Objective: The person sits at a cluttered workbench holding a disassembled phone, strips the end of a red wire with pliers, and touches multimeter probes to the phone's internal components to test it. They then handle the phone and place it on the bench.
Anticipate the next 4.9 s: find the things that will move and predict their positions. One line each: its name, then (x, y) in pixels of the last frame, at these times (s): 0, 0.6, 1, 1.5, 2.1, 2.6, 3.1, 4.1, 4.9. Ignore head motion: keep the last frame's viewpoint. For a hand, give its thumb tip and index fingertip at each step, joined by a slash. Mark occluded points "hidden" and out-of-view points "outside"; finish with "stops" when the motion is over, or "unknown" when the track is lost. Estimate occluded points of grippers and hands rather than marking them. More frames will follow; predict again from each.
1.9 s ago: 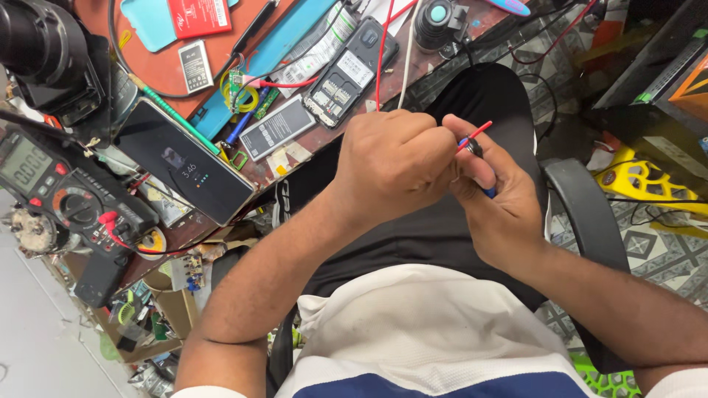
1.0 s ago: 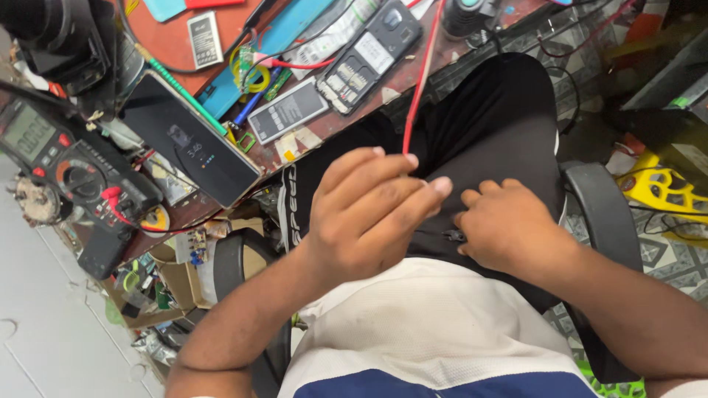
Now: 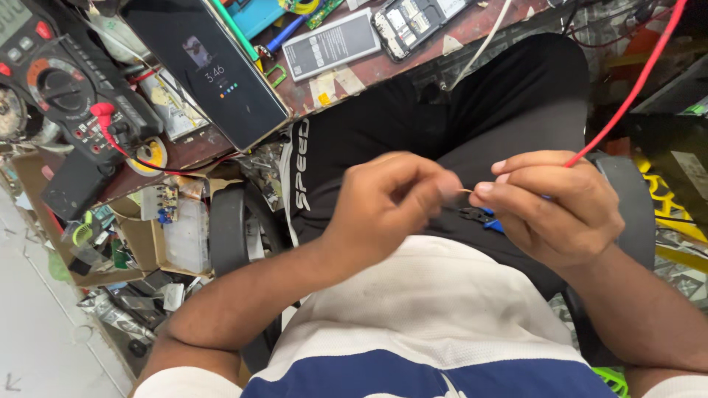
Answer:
red wire with stripped end: (569, 165) (574, 159) (561, 166) (562, 153) (564, 147) (569, 141) (532, 142) (433, 28) (424, 29)
disassembled black phone: (423, 15) (423, 15) (423, 15) (423, 15) (423, 15) (423, 15) (423, 15) (442, 5) (444, 5)
left hand: (448, 183)/(451, 183) (445, 199)/(448, 176) (454, 193)/(451, 180) (457, 187)/(450, 182) (452, 198)/(454, 178) (443, 184)/(448, 168) (434, 160)/(435, 172) (411, 41)/outside (407, 32)/outside
right hand: (471, 187)/(487, 188) (473, 184)/(490, 186) (468, 182)/(475, 185) (475, 177)/(480, 182) (478, 176)/(483, 180) (477, 176)/(492, 176) (481, 167)/(471, 163) (447, 37)/(464, 42) (427, 30)/(446, 32)

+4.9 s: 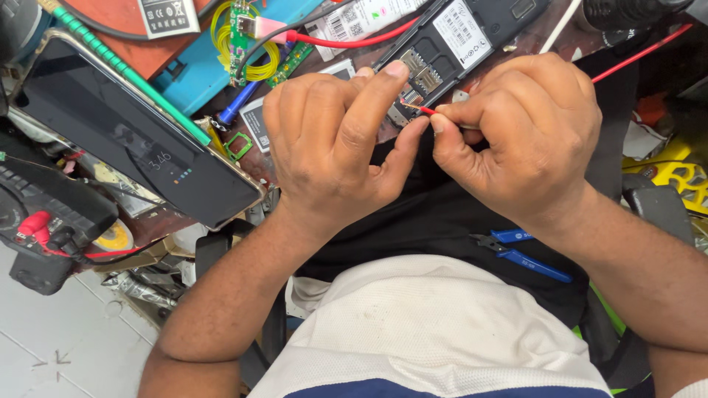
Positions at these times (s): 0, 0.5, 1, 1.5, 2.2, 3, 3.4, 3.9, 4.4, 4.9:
red wire with stripped end: (429, 112) (429, 110) (427, 111) (426, 111) (422, 116) (416, 119) (410, 106) (418, 120) (453, 137) (459, 201)
left hand: (407, 121)/(395, 67) (406, 122)/(393, 70) (406, 122)/(391, 75) (404, 122)/(392, 72) (400, 125)/(394, 71) (399, 122)/(394, 65) (408, 119)/(387, 75) (417, 128)/(390, 93) (420, 142)/(384, 132) (438, 216)/(419, 204)
right hand: (433, 112)/(457, 120) (428, 110)/(458, 117) (426, 112)/(455, 119) (428, 113)/(457, 121) (420, 118)/(450, 127) (414, 129)/(439, 129) (426, 112)/(436, 108) (436, 121)/(444, 122) (471, 136)/(485, 143) (470, 184)/(490, 184)

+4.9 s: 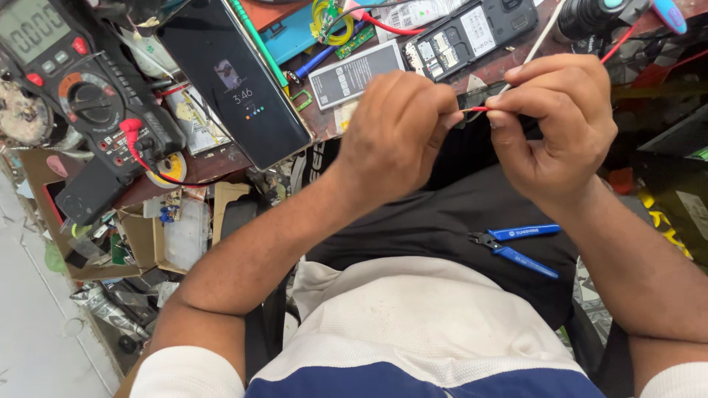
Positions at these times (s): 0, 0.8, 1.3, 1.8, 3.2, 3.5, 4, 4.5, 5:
red wire with stripped end: (479, 108) (485, 116) (485, 115) (474, 123) (494, 120) (466, 126) (468, 129) (471, 87) (478, 93)
left hand: (464, 113)/(451, 104) (440, 133)/(455, 112) (459, 119)/(439, 94) (455, 125)/(458, 135) (440, 138)/(465, 113) (440, 124)/(447, 115) (421, 112)/(423, 130) (446, 84)/(429, 18) (457, 93)/(451, 90)
right hand: (487, 103)/(502, 101) (494, 106)/(510, 107) (492, 103)/(509, 106) (476, 112)/(494, 118) (502, 108)/(519, 108) (474, 126)/(486, 120) (468, 127)/(488, 119) (474, 95)/(502, 95) (472, 104)/(500, 99)

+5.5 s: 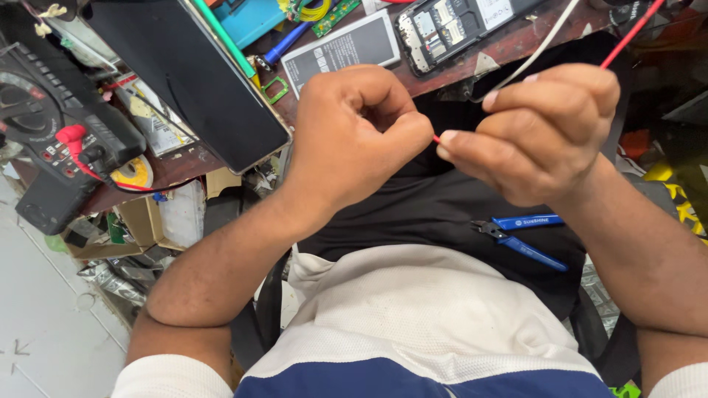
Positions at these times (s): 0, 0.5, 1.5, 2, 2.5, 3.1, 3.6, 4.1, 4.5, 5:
red wire with stripped end: (437, 139) (423, 170) (462, 92) (452, 63) (445, 63) (443, 64) stops
disassembled black phone: (476, 19) (476, 19) (476, 19) (466, 40) (457, 40) stops
left hand: (415, 119)/(401, 128) (410, 151)/(380, 149) (445, 78)/outside (439, 85)/(433, 36) (434, 87)/(427, 40) (431, 86)/(429, 45) (429, 88)/(425, 41) (434, 87)/(426, 40) (430, 85)/(428, 31) (429, 86)/(431, 26)
right hand: (438, 153)/(445, 134) (425, 160)/(437, 158) (477, 104)/(493, 84) (495, 86)/(495, 82) (487, 77)/(491, 77) (484, 80)/(486, 79) (484, 82)/(484, 82) (485, 85)/(481, 82) (477, 90)/(478, 78) (481, 92)/(480, 77)

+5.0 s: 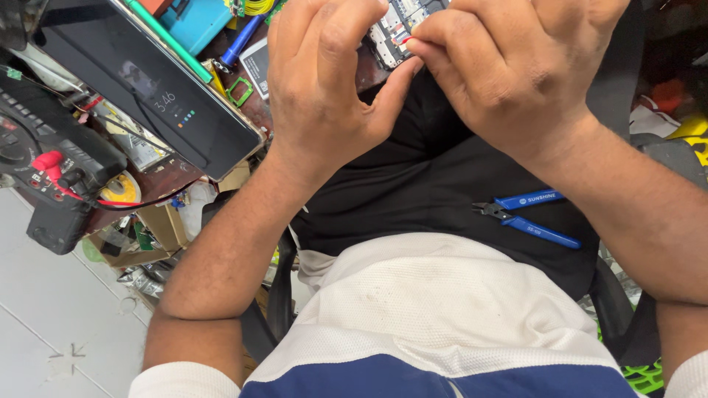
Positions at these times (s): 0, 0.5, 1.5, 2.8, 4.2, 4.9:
red wire with stripped end: (406, 40) (408, 40) (410, 37) (411, 35) (392, 7) (408, 17)
disassembled black phone: (414, 13) (419, 13) outside outside (446, 7) (445, 30)
left hand: (397, 67)/(377, 1) (398, 50)/(379, 40) (394, 39)/outside (381, 22)/outside (385, 26)/outside (385, 30)/(383, 4)
right hand: (457, 65)/(455, 49) (455, 63)/(457, 44) (439, 49)/(453, 29) (450, 55)/(453, 48) (436, 44)/(432, 13) (427, 81)/(441, 49)

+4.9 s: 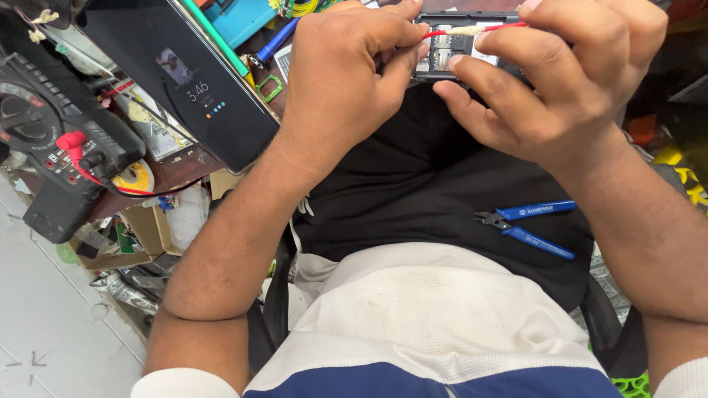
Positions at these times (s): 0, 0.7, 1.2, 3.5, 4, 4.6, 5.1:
disassembled black phone: (473, 48) (473, 33) (475, 20) (459, 24) stops
red and grey test probe: hidden hidden hidden hidden (460, 125) (444, 126) (442, 129)
left hand: (419, 43)/(420, 20) (409, 34)/(414, 21) (409, 38)/(407, 26) (390, 48)/(389, 33) stops
right hand: (455, 92)/(471, 63) (471, 81)/(478, 47) (472, 68)/(471, 48) outside (496, 146)/(484, 138) (471, 150)/(457, 136) (468, 160)/(457, 140)

